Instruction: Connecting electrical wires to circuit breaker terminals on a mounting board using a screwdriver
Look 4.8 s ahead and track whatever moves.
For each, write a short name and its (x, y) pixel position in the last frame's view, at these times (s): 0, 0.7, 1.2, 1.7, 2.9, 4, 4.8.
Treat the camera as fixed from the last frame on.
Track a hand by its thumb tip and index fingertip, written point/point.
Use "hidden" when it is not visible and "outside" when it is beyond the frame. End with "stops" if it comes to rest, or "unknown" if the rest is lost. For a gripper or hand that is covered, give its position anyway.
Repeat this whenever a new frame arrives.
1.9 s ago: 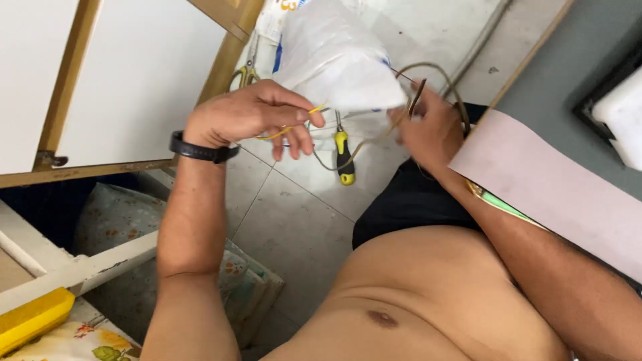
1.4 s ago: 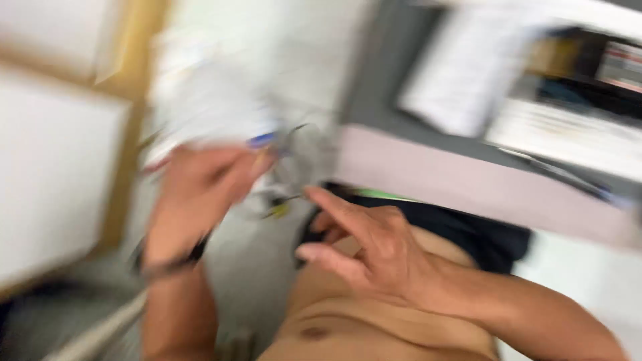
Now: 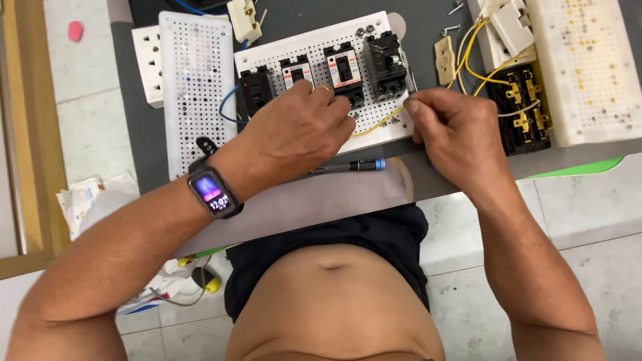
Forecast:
short yellow wire: (379, 123) (378, 142) (376, 127) (399, 158) (427, 141) (331, 256) (320, 206)
blue-handled screwdriver: (413, 82) (413, 82) (413, 82) (413, 82) (419, 117) (409, 135) (409, 135)
white mounting board with circuit breakers: (323, 85) (323, 85) (323, 85) (323, 85) (317, 105) (312, 102) (312, 102)
left hand: (338, 118)/(324, 131) (346, 147)/(356, 143) (346, 129)/(359, 124) (371, 158)/(381, 149) (333, 126)/(323, 62) (299, 242)/(302, 258) (296, 223)/(301, 214)
right hand: (414, 104)/(405, 114) (416, 113)/(410, 129) (480, 185)/(483, 170) (415, 150)/(418, 140) (419, 136)/(421, 133) (353, 227)/(347, 254) (333, 202)/(320, 177)

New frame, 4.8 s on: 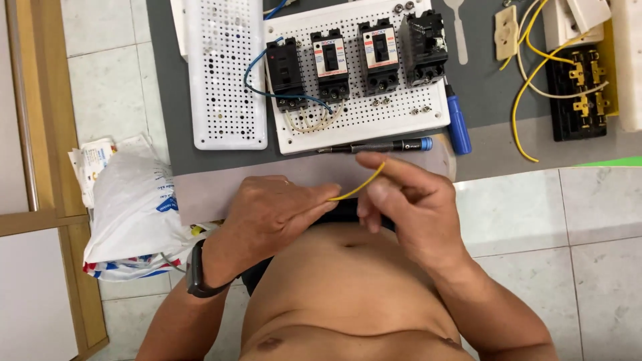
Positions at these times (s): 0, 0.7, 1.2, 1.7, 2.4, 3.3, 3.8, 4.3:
short yellow wire: (357, 188) (313, 174) (313, 174) (331, 186) (360, 227) (383, 220) (295, 134) (291, 147)
left hand: (330, 204)/(336, 194) (289, 175)/(286, 178) (329, 179)/(338, 182) (350, 187)/(350, 180) (337, 192)/(355, 165) (376, 226)/(382, 233) (304, 151)/(266, 185) (275, 146)/(305, 135)
right hand: (372, 185)/(359, 157) (367, 176)/(362, 188) (375, 178)/(373, 193) (390, 170)/(381, 194) (406, 187)/(392, 190) (402, 203)/(397, 214) (442, 146)/(464, 132) outside/(640, 110)

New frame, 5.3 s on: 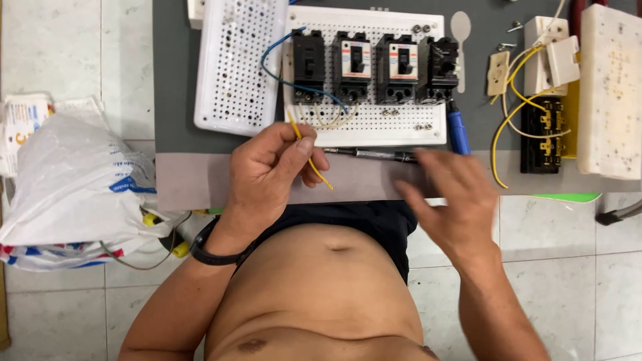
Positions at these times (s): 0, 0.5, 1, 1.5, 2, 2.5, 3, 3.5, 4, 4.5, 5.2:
short yellow wire: (308, 158) (332, 146) (416, 131) (414, 141) (409, 142) (420, 141) (397, 152) (403, 162) (400, 168) stops
precision screwdriver with blue cap: (379, 154) (423, 175) (534, 179) (462, 186) (458, 178) (495, 159) (479, 159) (535, 98) (462, 71) (442, 66) (439, 88)
left hand: (308, 141)/(317, 144) (322, 145)/(332, 138) (401, 130)/(414, 128) (398, 139)/(412, 136) (403, 126)/(388, 126) (384, 133)/(397, 144) (357, 154)/(373, 158) (368, 157)/(381, 160) (376, 160)/(381, 166) stops
right hand: (400, 178)/(419, 154) (437, 191)/(451, 177) (569, 151)/(566, 135) (440, 142)/(439, 141) (425, 142)/(426, 140) (492, 115)/(492, 104) (474, 158)/(491, 117) (520, 94)/(556, 48) (461, 50)/(472, 17) (418, 47)/(419, 31) (441, 74)/(443, 53)

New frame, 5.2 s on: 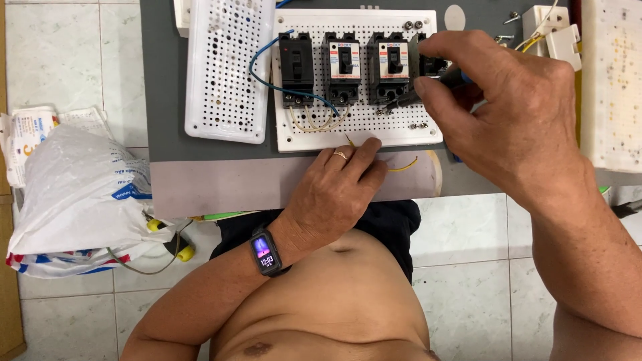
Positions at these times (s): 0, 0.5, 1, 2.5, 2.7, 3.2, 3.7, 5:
short yellow wire: (391, 169) (364, 182) (365, 142) (366, 138) (355, 139) (350, 142) (365, 138) (373, 128)
precision screwdriver with blue cap: (426, 88) (418, 90) (427, 75) (416, 80) (410, 88) (419, 92) (437, 86) (437, 91)
left hand: (368, 162)/(372, 170) (382, 175)/(375, 173) (340, 144)/(356, 152) (351, 150)/(357, 150) (343, 146)/(342, 153) (315, 160)/(327, 173) (355, 148)/(341, 170) (367, 141)/(351, 160)
right hand: (427, 74)/(427, 52) (422, 78)/(405, 65) (392, 62)/(414, 40) (389, 65)/(409, 28) (425, 74)/(396, 29) (420, 77)/(402, 48) (427, 70)/(419, 45) (452, 88)/(431, 30)

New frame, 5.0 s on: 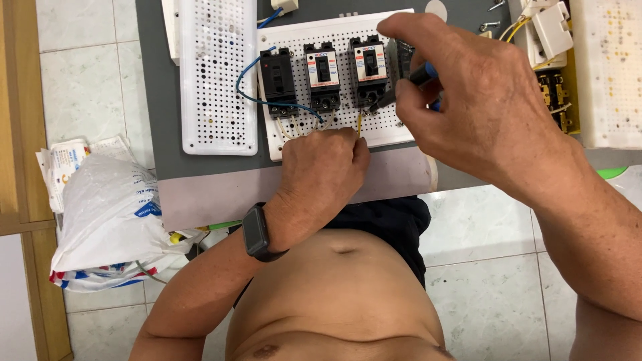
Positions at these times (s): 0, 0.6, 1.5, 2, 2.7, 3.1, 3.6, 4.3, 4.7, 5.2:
short yellow wire: (359, 128) (359, 127) (380, 138) (364, 159) (365, 156) (343, 184) (336, 153) (352, 141) (367, 130) (363, 125)
precision screwdriver with blue cap: (403, 87) (410, 87) (431, 162) (433, 161) (418, 179) (390, 171) (511, 136) (490, 123) (521, 169) (509, 164)
left hand: (355, 142)/(341, 161) (352, 143)/(342, 165) (373, 151)/(384, 143) (391, 146)/(406, 144) (369, 167)/(368, 170) (345, 191)/(346, 193) (341, 160)/(324, 180) (342, 143)/(338, 163) (360, 135)/(352, 161) (354, 129)/(348, 157)
right hand: (417, 82)/(387, 30) (418, 75)/(401, 31) (390, 108)/(378, 112) (386, 98)/(369, 116) (372, 134)/(358, 143) (345, 159)/(336, 157) (572, 113)/(614, 68) (522, 111)/(551, 81) (557, 162)/(580, 136) (543, 157)/(568, 129)

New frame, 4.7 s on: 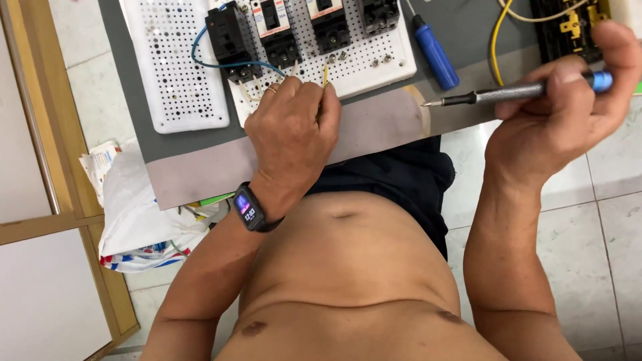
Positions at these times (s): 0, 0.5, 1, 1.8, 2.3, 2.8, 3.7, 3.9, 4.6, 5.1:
short yellow wire: (325, 77) (319, 73) (318, 70) (318, 67) (315, 67) (319, 66) (319, 93) (322, 90) (313, 76) (315, 96)
precision screwdriver with blue cap: (520, 92) (505, 88) (501, 92) (502, 94) (423, 45) (343, 20) (315, 13) (309, 16) (305, 4) (303, 8)
left hand: (320, 85)/(313, 115) (313, 79)/(308, 111) (311, 78)/(311, 110) (308, 80)/(312, 111) (308, 78)/(314, 111) (318, 64)/(314, 97) (326, 146)/(310, 109) (300, 124)/(316, 110) (312, 109)/(312, 89) (311, 104)/(317, 85)
right hand: (565, 73)/(595, 30) (545, 70)/(576, 25) (545, 73)/(573, 25) (540, 77)/(572, 28) (451, 24)/outside outside (299, 4)/outside (278, 14)/outside (303, 8)/outside outside

